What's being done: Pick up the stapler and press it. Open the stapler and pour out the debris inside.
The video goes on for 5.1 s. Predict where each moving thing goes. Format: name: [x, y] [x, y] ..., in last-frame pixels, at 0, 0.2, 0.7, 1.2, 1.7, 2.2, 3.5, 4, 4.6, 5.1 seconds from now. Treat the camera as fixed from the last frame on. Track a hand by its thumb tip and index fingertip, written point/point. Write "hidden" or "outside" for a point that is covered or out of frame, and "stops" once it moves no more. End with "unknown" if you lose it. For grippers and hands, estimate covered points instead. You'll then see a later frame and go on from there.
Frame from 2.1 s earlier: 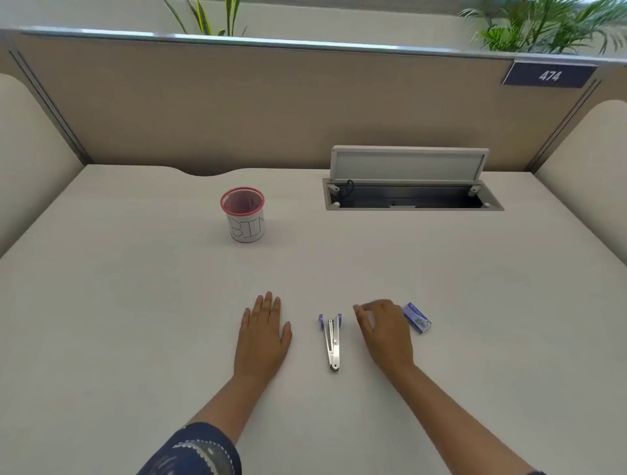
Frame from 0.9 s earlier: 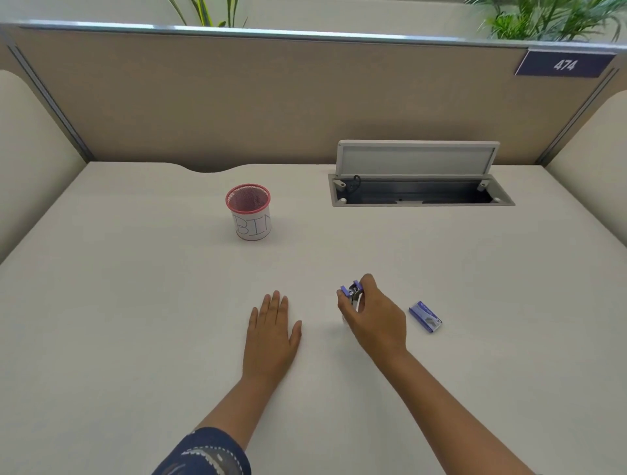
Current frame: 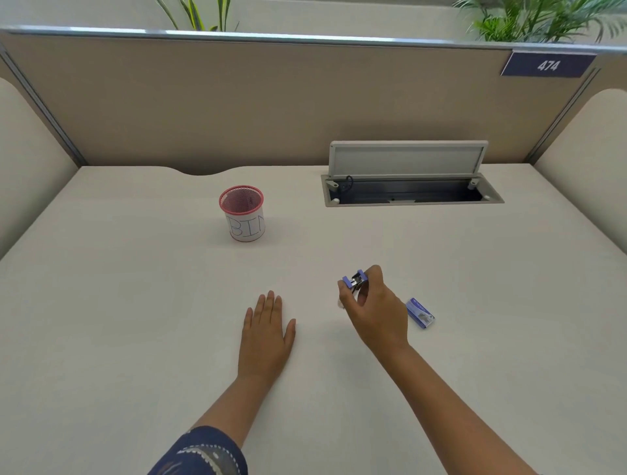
silver and blue stapler: [356, 284] [357, 282] [359, 295] [361, 307] [364, 313] [369, 311] [354, 283] [350, 306] [349, 305] [355, 320]
left hand: [289, 319]/[274, 293] [290, 319]/[276, 293] [289, 319]/[275, 293] [288, 320]/[275, 295] [288, 319]/[275, 294] [288, 319]/[275, 294] [287, 318]/[274, 294] [297, 278]/[303, 269] [343, 290]/[341, 288] [340, 298]/[335, 300]
right hand: [341, 282]/[363, 288] [344, 279]/[365, 287] [352, 259]/[358, 268] [348, 249]/[354, 275] [351, 245]/[357, 278] [358, 241]/[367, 276] [323, 266]/[350, 284] [352, 260]/[330, 278] [337, 265]/[323, 267] [336, 271]/[322, 293]

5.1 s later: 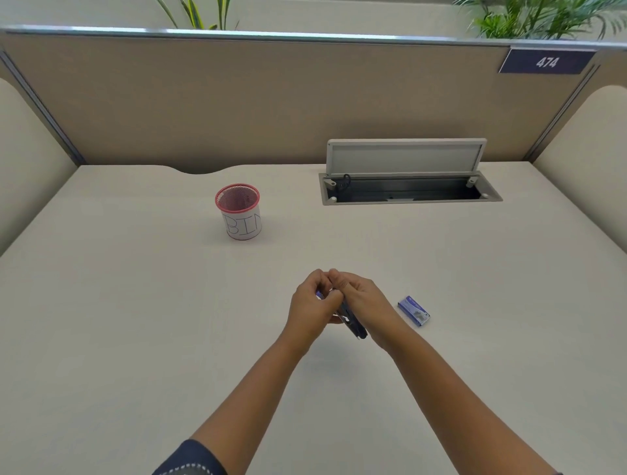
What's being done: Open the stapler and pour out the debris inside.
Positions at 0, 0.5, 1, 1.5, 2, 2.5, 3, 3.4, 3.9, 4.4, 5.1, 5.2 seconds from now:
silver and blue stapler: [349, 317] [347, 324] [345, 324] [338, 311] [310, 301] [303, 314] [309, 312] [328, 335] [335, 337] [336, 333] [317, 317] [324, 312]
left hand: [334, 296]/[329, 297] [335, 298]/[333, 297] [336, 302]/[333, 301] [308, 287]/[304, 277] [276, 268]/[283, 266] [287, 275]/[302, 272] [307, 289]/[320, 282] [336, 303]/[339, 296] [329, 301]/[341, 299] [300, 293]/[333, 297] [298, 300]/[323, 296] [292, 311]/[313, 308]
right hand: [329, 268]/[315, 290] [329, 271]/[316, 293] [332, 274]/[324, 298] [352, 263]/[342, 263] [337, 335]/[326, 329] [309, 348]/[299, 344] [316, 348]/[303, 345] [332, 300]/[307, 340] [324, 319]/[323, 341] [325, 315]/[326, 333] [322, 328]/[327, 331] [332, 321]/[338, 325]

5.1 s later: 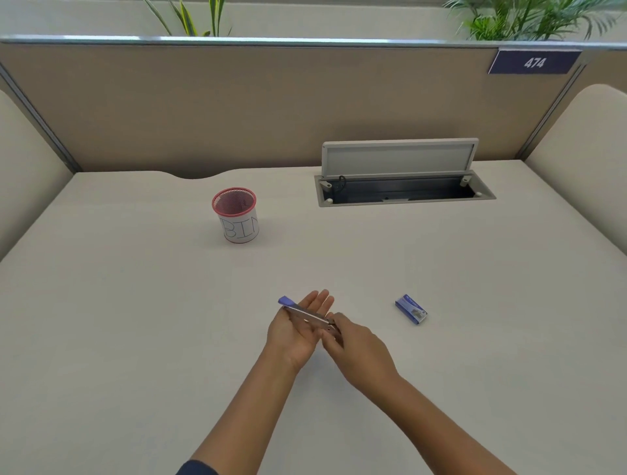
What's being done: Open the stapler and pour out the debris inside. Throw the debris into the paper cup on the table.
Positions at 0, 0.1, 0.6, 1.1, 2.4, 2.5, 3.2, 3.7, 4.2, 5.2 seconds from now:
silver and blue stapler: [315, 317] [322, 312] [327, 317] [343, 305] [343, 303] [346, 307] [350, 308] [349, 320] [346, 325] [346, 325]
left hand: [297, 301]/[321, 296] [291, 312]/[312, 308] [267, 326]/[278, 315] [266, 327]/[279, 317] [268, 326]/[281, 316] [269, 326]/[281, 317] [271, 326]/[282, 318] [274, 329]/[285, 319] [275, 329]/[286, 320] [316, 311]/[313, 313]
right hand: [320, 328]/[326, 331] [330, 321]/[336, 324] [333, 321]/[344, 324] [345, 312]/[343, 327] [351, 308]/[360, 314] [353, 311]/[361, 315] [357, 301]/[360, 323] [353, 306]/[349, 310] [354, 307]/[355, 316] [361, 318]/[364, 329]

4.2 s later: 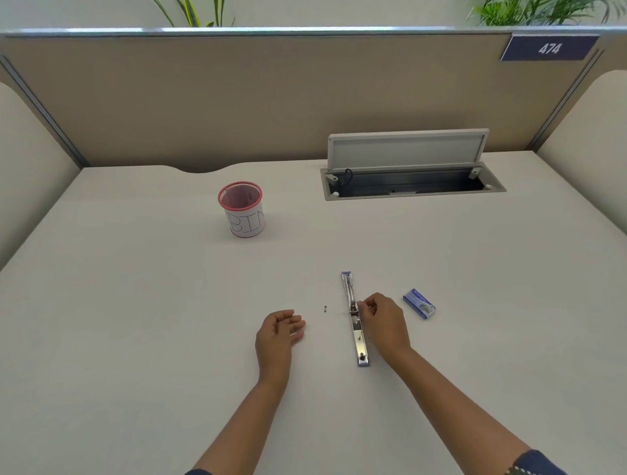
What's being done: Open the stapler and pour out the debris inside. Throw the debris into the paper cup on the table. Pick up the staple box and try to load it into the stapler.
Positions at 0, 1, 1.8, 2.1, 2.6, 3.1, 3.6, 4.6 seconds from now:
left hand: [282, 324]/[293, 314] [323, 306]/[320, 307] [250, 199]/[248, 204] [243, 191]/[237, 194] [240, 189]/[228, 188] [283, 252]/[276, 245] [310, 321]/[301, 307] [310, 321]/[301, 295]
right hand: [362, 301]/[362, 310] [368, 312]/[372, 324] [368, 314]/[373, 326] [367, 314]/[372, 324] [367, 314]/[372, 324] [367, 314]/[373, 325] [366, 315]/[372, 325] [409, 313]/[421, 294]

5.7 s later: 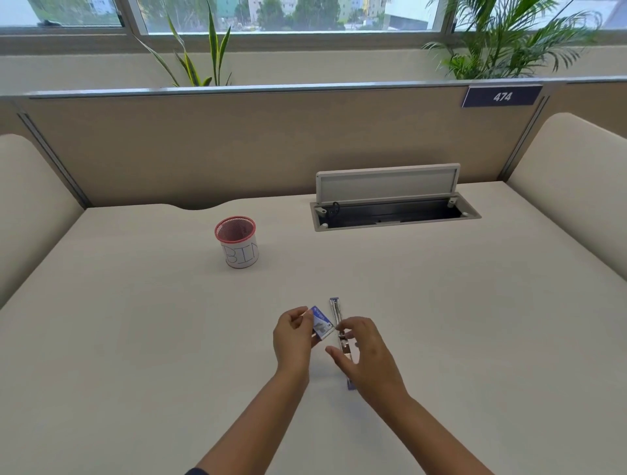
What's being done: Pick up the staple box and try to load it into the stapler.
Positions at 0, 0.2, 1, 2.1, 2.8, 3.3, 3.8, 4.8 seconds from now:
small blue staple box: [321, 323] [314, 318] [322, 321] [320, 324] [319, 325] [314, 327] [312, 326] [335, 331]
left hand: [305, 312]/[306, 309] [301, 305]/[296, 301] [306, 308]/[306, 313] [297, 310]/[301, 319] [299, 315]/[303, 323] [289, 316]/[293, 323] [285, 318]/[289, 321] [333, 339]/[317, 321]
right hand: [327, 347]/[335, 326] [327, 352]/[327, 330] [336, 345]/[340, 314] [341, 333]/[339, 316] [337, 323]/[339, 326] [353, 327]/[360, 331] [336, 335]/[334, 342] [361, 309]/[354, 313]

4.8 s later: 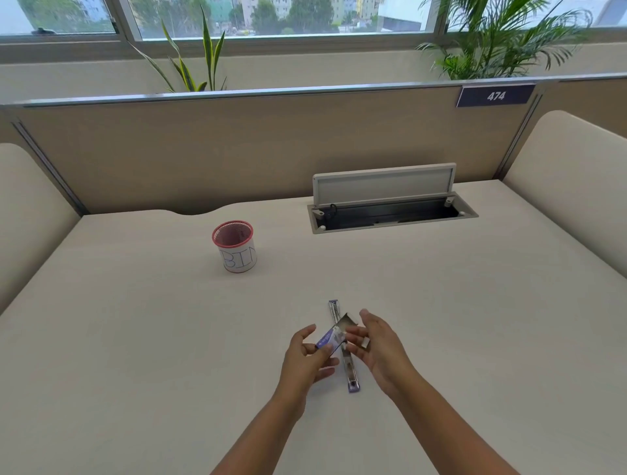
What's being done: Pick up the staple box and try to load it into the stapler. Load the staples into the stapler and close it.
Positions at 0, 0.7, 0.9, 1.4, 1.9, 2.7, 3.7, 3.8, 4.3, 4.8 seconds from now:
silver and blue stapler: [346, 354] [346, 354] [346, 354] [346, 354] [346, 354] [346, 354] [346, 354] [346, 354] [326, 333] [304, 354]
small blue staple box: [335, 334] [333, 324] [333, 326] [334, 329] [335, 327] [365, 320] [383, 322] stops
left hand: [333, 342]/[317, 324] [325, 335]/[317, 328] [324, 334]/[315, 328] [327, 333]/[321, 330] [327, 330]/[324, 330] [306, 351]/[307, 332] [307, 378]/[304, 352] [307, 376]/[304, 351] [306, 364]/[305, 346] [308, 341]/[329, 354]
right hand: [360, 311]/[353, 316] [321, 343]/[354, 293] [322, 346]/[347, 291] [327, 342]/[348, 304] [328, 336]/[341, 306] [364, 332]/[377, 300] [397, 316]/[395, 298] [393, 315]/[388, 302] [339, 327]/[337, 325] [317, 342]/[315, 341]

